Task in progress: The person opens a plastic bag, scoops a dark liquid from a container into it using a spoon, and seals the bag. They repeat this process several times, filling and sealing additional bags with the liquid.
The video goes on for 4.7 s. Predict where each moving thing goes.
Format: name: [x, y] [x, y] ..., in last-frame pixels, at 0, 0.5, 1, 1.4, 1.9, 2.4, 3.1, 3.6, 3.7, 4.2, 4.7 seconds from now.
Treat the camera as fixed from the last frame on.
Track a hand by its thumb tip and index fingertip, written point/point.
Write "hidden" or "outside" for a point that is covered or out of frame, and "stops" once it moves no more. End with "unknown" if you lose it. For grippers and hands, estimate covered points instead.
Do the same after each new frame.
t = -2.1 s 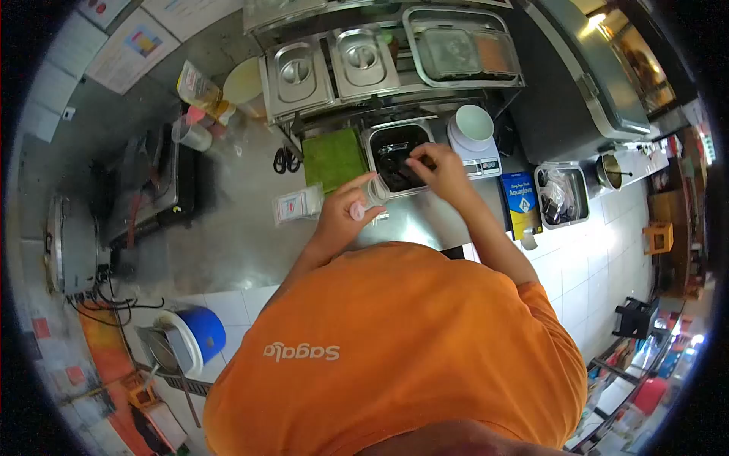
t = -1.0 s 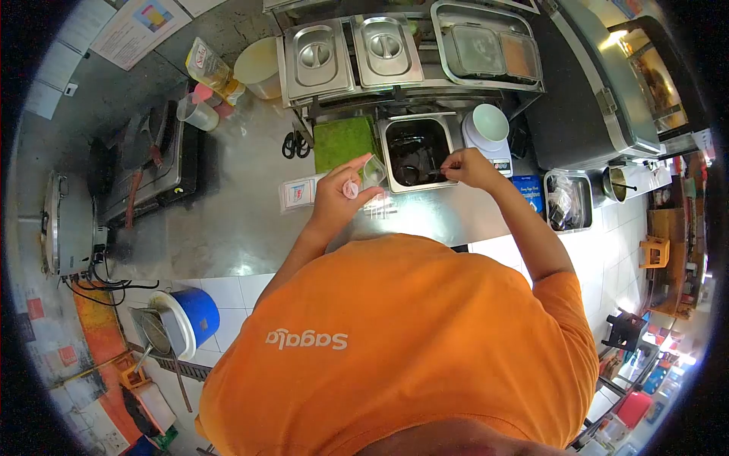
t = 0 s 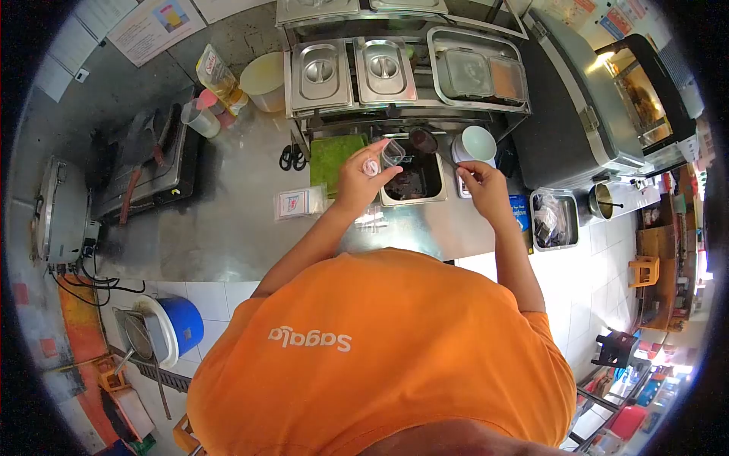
black ladle spoon: [437, 150] [432, 142] [435, 145] [430, 185] stops
folded bundle of small plastic bags: [371, 166] [378, 161] [381, 163] [380, 169] [374, 180] [370, 179] [358, 177] [376, 191] [384, 191] [369, 192] [383, 195]
small clear zip bag: [392, 153] [401, 151] [402, 153] [401, 161] [406, 188] [411, 192] [564, 221] hidden hidden hidden hidden
small clear zip bag: hidden hidden hidden hidden hidden hidden hidden hidden hidden [389, 206] [397, 173]
left hand: [396, 170]/[377, 169] [404, 167]/[394, 145] [404, 169]/[395, 145] [404, 175]/[395, 150] [400, 193]/[387, 191] [400, 185]/[386, 188] [349, 158]/[362, 155] [370, 177]/[387, 169] [383, 177]/[398, 170] [388, 191]/[396, 186] [398, 196]/[395, 197]
right hand: [462, 172]/[461, 168] [460, 164]/[462, 157] [461, 169]/[463, 163] [432, 179]/[433, 158] [416, 197]/[420, 193] [422, 200]/[435, 189] [572, 216]/[575, 214] [465, 199]/[468, 191] [435, 195]/[436, 186] [403, 200]/[403, 195] [403, 202]/[409, 201]

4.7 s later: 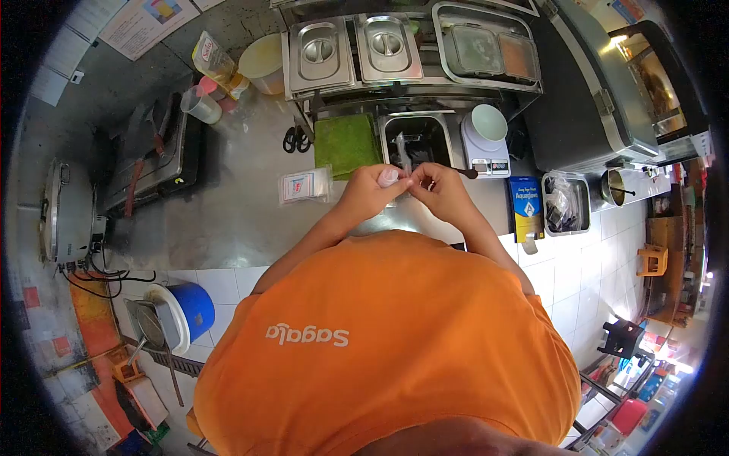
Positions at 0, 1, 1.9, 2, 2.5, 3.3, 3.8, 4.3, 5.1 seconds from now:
black ladle spoon: [439, 166] hidden [419, 143] [420, 150] [422, 172] [441, 143] [433, 130] [429, 143] [458, 159]
folded bundle of small plastic bags: [388, 178] [391, 201] [327, 173] [323, 173] [327, 171] [374, 160] [383, 152] [384, 153] [373, 177]
small clear zip bag: [403, 155] [413, 180] [355, 159] [349, 158] [353, 156] [396, 143] [403, 141] [404, 142] [408, 171]
left hand: [404, 179]/[402, 179] [408, 206]/[389, 193] [359, 176]/[332, 178] [354, 176]/[328, 178] [359, 176]/[332, 178] [402, 163]/[375, 164] [408, 156]/[385, 157] [409, 158]/[390, 157] [400, 187]/[389, 181]
right hand: [409, 185]/[416, 184] [407, 190]/[410, 172] [437, 144]/[435, 144] [436, 153]/[435, 153] [447, 174]/[443, 170] [465, 166]/[462, 163] [468, 158]/[467, 146] [467, 164]/[464, 156] [423, 196]/[417, 172]

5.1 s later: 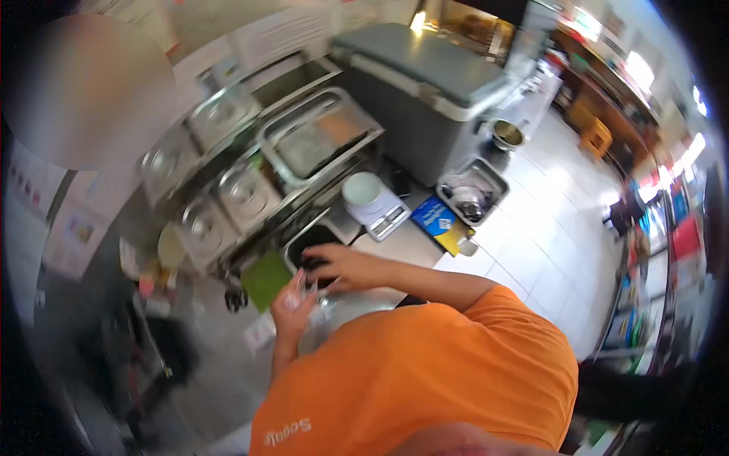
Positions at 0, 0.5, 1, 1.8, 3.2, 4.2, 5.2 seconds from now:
folded bundle of small plastic bags: [292, 300] [290, 311] [290, 307] [262, 306] [305, 307] [298, 304] [308, 315]
small clear zip bag: [310, 280] [315, 302] [315, 298] [402, 223] hidden hidden hidden
small clear zip bag: hidden hidden hidden hidden hidden [320, 311] [317, 292]
left hand: [315, 294]/[304, 295] [314, 303]/[300, 310] [312, 298]/[298, 307] [262, 297]/[262, 290] [296, 296]/[298, 276] [312, 299]/[316, 305] [325, 309]/[308, 311]
right hand: [330, 291]/[312, 279] [326, 306]/[326, 297] [319, 300]/[318, 290] [412, 216]/[408, 207] [312, 296]/[309, 292] [315, 300]/[323, 306] [321, 301]/[310, 292]

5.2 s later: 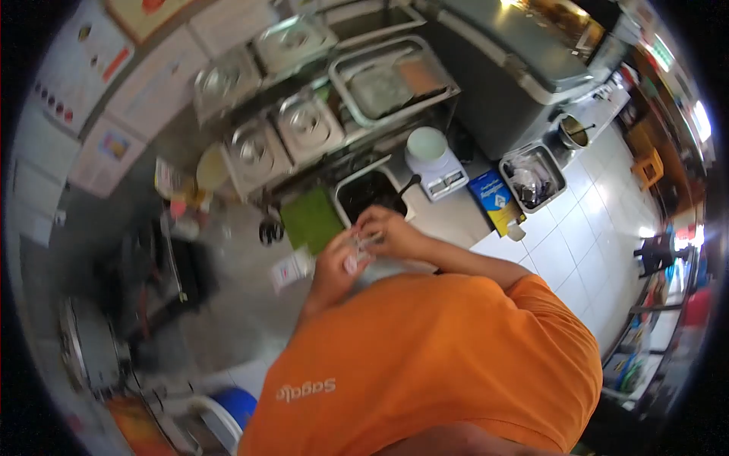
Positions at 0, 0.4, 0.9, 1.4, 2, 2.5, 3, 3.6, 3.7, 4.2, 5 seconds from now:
black ladle spoon: [400, 193] [400, 193] [373, 195] [395, 193] [389, 214] [389, 201] [393, 192] [378, 176] [377, 175] [380, 179] [382, 188]
folded bundle of small plastic bags: [351, 263] [343, 261] [320, 234] [335, 192] [332, 194] [313, 213] [331, 225] [340, 218] [341, 217] [341, 218] [339, 259]
small clear zip bag: [366, 241] [360, 242] [340, 242] [353, 188] [351, 189] [327, 205] [343, 201] [349, 195] [350, 195] [352, 197] [367, 248]
left hand: [371, 260]/[352, 259] [364, 260]/[349, 254] [323, 217]/[329, 219] [343, 175]/[340, 183] [340, 176]/[339, 182] [316, 199]/[320, 199] [353, 216]/[339, 224] [359, 208]/[347, 218] [360, 208]/[349, 218] [359, 210]/[348, 218] [364, 260]/[349, 263]
right hand: [368, 250]/[359, 239] [362, 248]/[351, 238] [394, 199]/[391, 194] [416, 186]/[415, 185] [401, 211]/[402, 211] [415, 206]/[414, 208] [417, 207]/[415, 205] [407, 191]/[404, 182] [408, 189]/[405, 180] [408, 191]/[404, 183] [378, 256]/[375, 246]

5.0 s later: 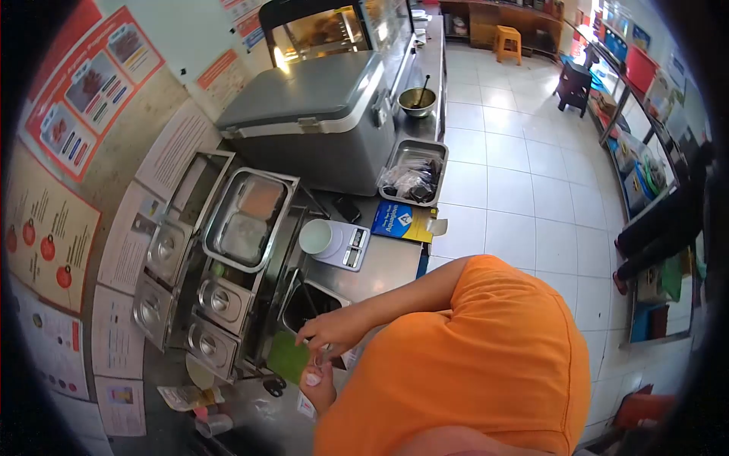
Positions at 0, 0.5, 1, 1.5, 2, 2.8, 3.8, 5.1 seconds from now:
folded bundle of small plastic bags: [312, 376] [308, 365] [301, 371] [279, 380] [290, 382] [304, 365] [293, 379] [326, 373]
small clear zip bag: [321, 356] [330, 348] [321, 353] [310, 351] [387, 234] hidden hidden hidden
small clear zip bag: hidden hidden hidden hidden hidden hidden [306, 337] [323, 356]
left hand: [330, 363]/[321, 373] [328, 351]/[317, 363] [316, 355]/[309, 366] [295, 362]/[287, 375] [276, 387]/[286, 379] [295, 371]/[292, 347] [282, 372]/[288, 368] [329, 368]/[323, 372]
right hand: [329, 357]/[323, 352] [341, 352]/[338, 347] [327, 357]/[318, 344] [332, 341]/[317, 322] [390, 231]/[390, 226] [324, 341]/[321, 338] [316, 325]/[317, 320] [328, 359]/[316, 357]

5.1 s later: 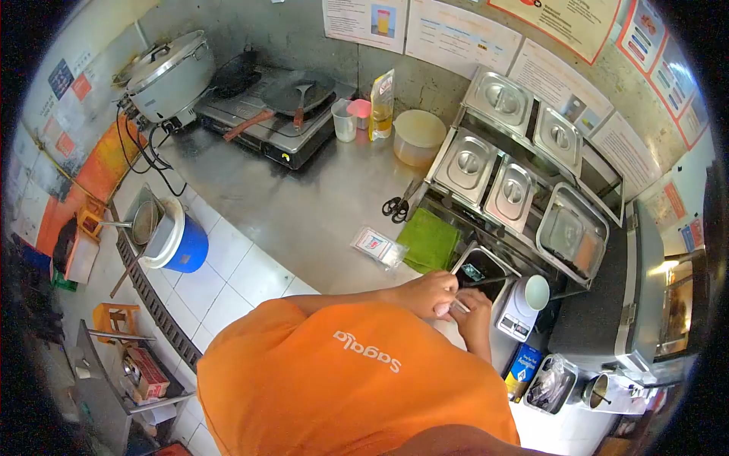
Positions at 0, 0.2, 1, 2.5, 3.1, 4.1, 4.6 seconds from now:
black ladle spoon: [487, 282] [485, 283] [476, 290] [475, 304] [493, 294] [508, 282] [499, 286]
steel pan of dark sauce: [482, 277] [482, 277] [481, 282] [494, 286] [484, 286] stops
folded bundle of small plastic bags: [442, 308] [440, 311] [467, 243] [490, 253] [455, 245] [468, 270] [468, 271]
small clear zip bag: [458, 307] [460, 306] [475, 258] [498, 266] [474, 247] [485, 270] [483, 271]
left hand: [448, 313]/[442, 303] [444, 317]/[444, 306] [485, 250]/[474, 247] [507, 257]/[497, 255] [471, 250]/[467, 248] [481, 284]/[468, 277] [480, 286]/[468, 280]
right hand: [449, 307]/[455, 295] [451, 308]/[457, 296] [495, 297]/[493, 295] [486, 321]/[485, 313] [498, 322]/[497, 315] [512, 319]/[517, 306] [509, 322]/[512, 308]

